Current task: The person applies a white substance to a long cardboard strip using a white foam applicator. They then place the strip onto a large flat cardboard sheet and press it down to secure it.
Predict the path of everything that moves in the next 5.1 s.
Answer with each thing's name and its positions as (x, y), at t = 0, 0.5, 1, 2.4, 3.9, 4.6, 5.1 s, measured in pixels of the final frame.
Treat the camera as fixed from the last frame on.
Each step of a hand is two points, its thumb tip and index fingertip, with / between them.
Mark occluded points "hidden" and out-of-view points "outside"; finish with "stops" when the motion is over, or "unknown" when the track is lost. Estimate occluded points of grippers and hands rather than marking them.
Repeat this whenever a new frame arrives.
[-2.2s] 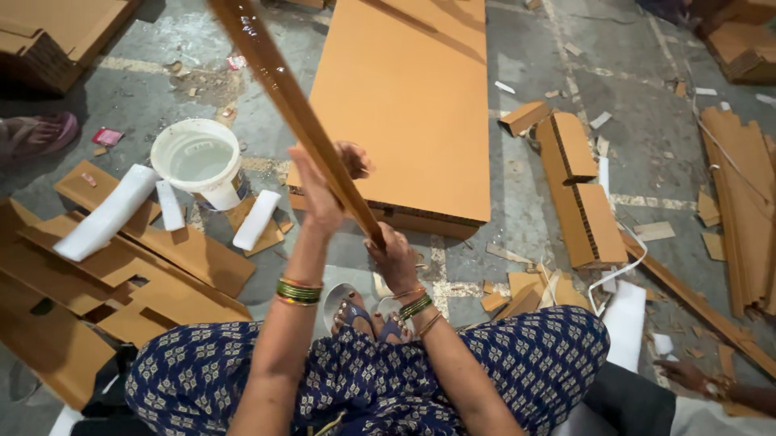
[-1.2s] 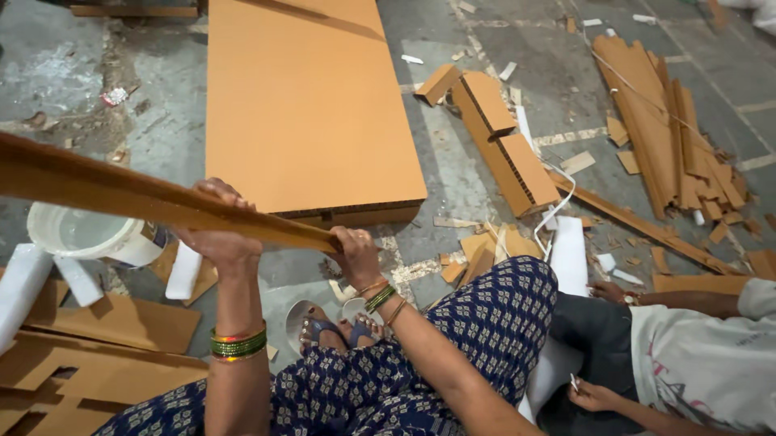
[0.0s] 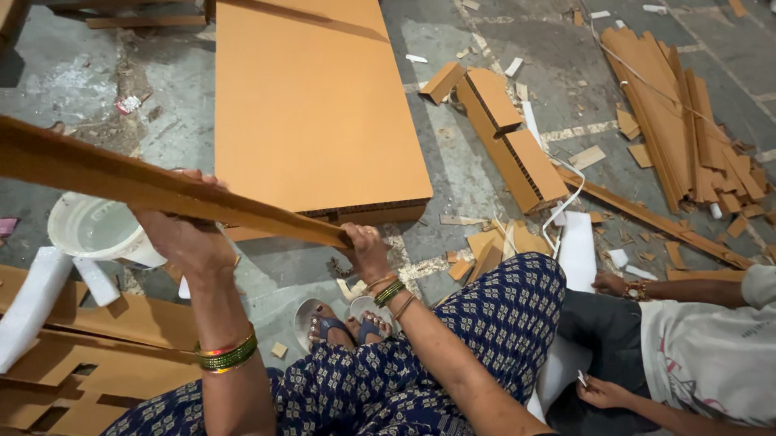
long brown cardboard angle strip: (127, 182) (118, 239) (127, 174) (170, 83) (601, 53) (524, 51) (96, 216)
small white mobile phone: hidden hidden hidden hidden (318, 188) (325, 48) outside
left hand: (142, 192)/(171, 184) (69, 256)/(152, 230) (103, 200)/(138, 173) (122, 305)/(145, 280) (343, 220)/(354, 209) (351, 74)/(332, 40) (141, 212)/(171, 206)
right hand: (335, 243)/(341, 231) (340, 246)/(341, 229) (340, 242)/(347, 229) (359, 230)/(365, 217) (505, 182)/(508, 185) (463, 187)/(469, 185) (317, 257)/(323, 233)

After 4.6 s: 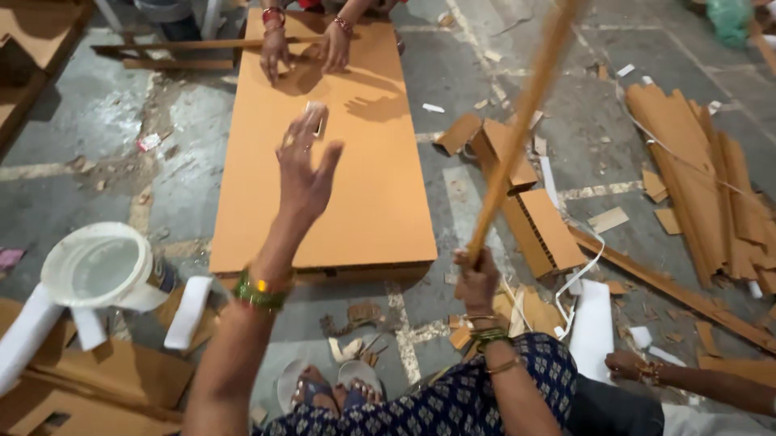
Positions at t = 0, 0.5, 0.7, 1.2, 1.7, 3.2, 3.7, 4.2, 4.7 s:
long brown cardboard angle strip: (524, 121) (60, 285) (17, 332) (53, 315) (69, 321) (68, 340) (80, 347) (85, 339) (95, 362)
small white mobile phone: (315, 119) (192, 3) stops
left hand: (338, 146)/(320, 113) (104, 283)/(138, 277) (5, 335)/(69, 322) (61, 332)/(133, 310) (75, 310)/(132, 317) outside/(41, 333) outside/(70, 348) outside/(22, 338) outside
right hand: (459, 252)/(465, 250) (296, 324)/(305, 299) (285, 333)/(289, 312) (305, 329)/(310, 314) (310, 327)/(312, 299) (313, 327)/(315, 313) stops

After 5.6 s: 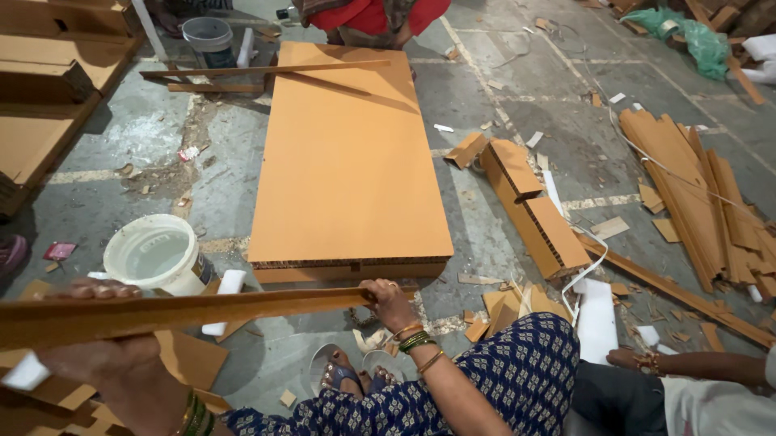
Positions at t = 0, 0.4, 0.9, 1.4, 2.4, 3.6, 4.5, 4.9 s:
long brown cardboard angle strip: (170, 314) (177, 314) (186, 290) (196, 315) (199, 314) (204, 305) (231, 296) (222, 293)
left hand: (48, 321)/(92, 312) (24, 352)/(92, 318) (33, 315)/(100, 288) (12, 368)/(90, 329) (18, 355)/(72, 325) (32, 328)/(91, 324) (83, 310)/(129, 300) (66, 302)/(104, 291)
right hand: (364, 303)/(363, 287) (371, 290)/(369, 279) (379, 292)/(378, 276) (385, 284)/(385, 276) (393, 284)/(391, 276) (408, 282)/(402, 274) (444, 270)/(438, 259) (444, 276)/(438, 265)

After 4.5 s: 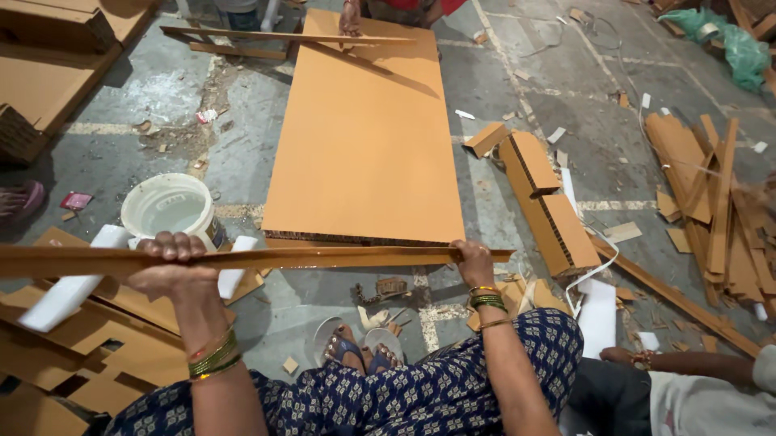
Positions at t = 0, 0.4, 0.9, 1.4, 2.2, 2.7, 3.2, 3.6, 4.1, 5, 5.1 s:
long brown cardboard angle strip: (249, 259) (239, 256) (243, 251) (264, 265) (263, 271) (284, 263) (313, 267) (318, 264) (309, 257) (307, 262) (304, 260)
left hand: (107, 258)/(152, 253) (91, 249)/(128, 242) (94, 243)/(125, 237) (68, 260)/(103, 265) (37, 270)/(75, 277) (34, 276)/(80, 264) (52, 275)/(80, 268) (67, 274)/(99, 277) (75, 256)/(117, 250) (72, 257)/(122, 265) (65, 266)/(118, 257)
right hand: (457, 256)/(453, 244) (456, 262)/(451, 250) (468, 261)/(462, 248) (480, 256)/(469, 248) (481, 259)/(470, 253) (490, 253)/(477, 246) (509, 254)/(494, 247) (510, 253)/(497, 246) (500, 254)/(489, 247) stops

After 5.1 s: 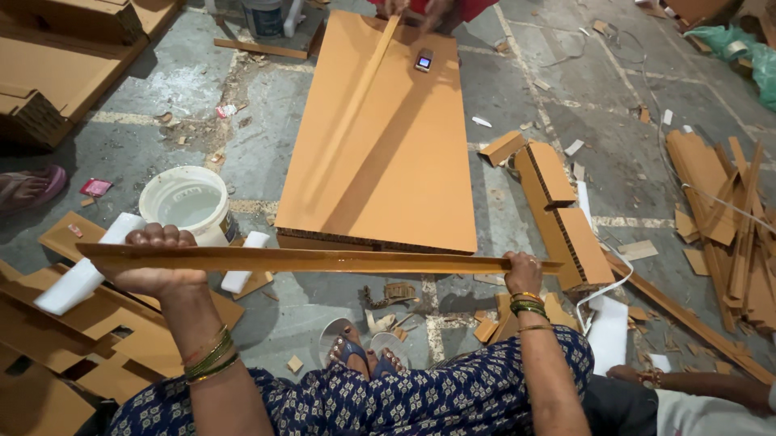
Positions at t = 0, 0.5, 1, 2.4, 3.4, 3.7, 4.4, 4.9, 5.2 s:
long brown cardboard angle strip: (318, 260) (271, 262) (257, 247) (239, 256) (313, 117) (321, 130) (282, 136) stops
left hand: (89, 254)/(140, 248) (125, 243)/(152, 248) (167, 230)/(192, 235) (133, 251)/(161, 255) (313, 185)/(337, 184) (307, 187)/(334, 193) (301, 198)/(308, 205) (304, 198)/(303, 205) (304, 200)/(302, 207)
right hand: (513, 267)/(503, 257) (485, 269)/(478, 260) (481, 269)/(473, 262) (466, 275)/(488, 222) (352, 290)/(372, 232) (396, 289)/(413, 255) (402, 295)/(405, 279) stops

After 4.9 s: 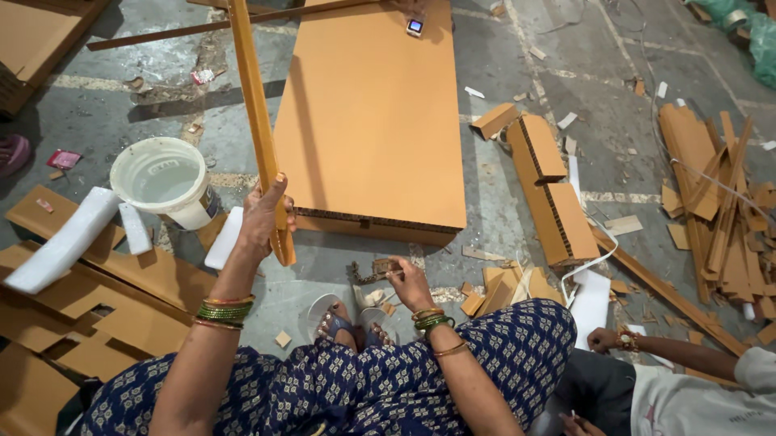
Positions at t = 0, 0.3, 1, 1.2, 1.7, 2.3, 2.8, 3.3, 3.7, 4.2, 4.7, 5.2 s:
long brown cardboard angle strip: (255, 109) (254, 108) (239, 98) (242, 114) (210, 119) (231, 169) (232, 159) (261, 122) (275, 123) stops
left hand: (283, 176)/(283, 183) (283, 178)/(282, 186) (240, 188)/(249, 194) (230, 195)/(250, 203) (150, 199)/(199, 224) (183, 258)/(196, 265) (192, 219)/(209, 245) (237, 207)/(245, 228) (239, 188)/(268, 209) (251, 194)/(275, 211) (255, 194)/(271, 215) (260, 201)/(268, 220)
right hand: (388, 274)/(390, 259) (388, 273)/(390, 257) (424, 268)/(436, 240) (422, 269)/(433, 241) (422, 264)/(433, 237) (426, 268)/(434, 240) (422, 265)/(431, 240) (426, 266)/(434, 240) (420, 267)/(426, 242) stops

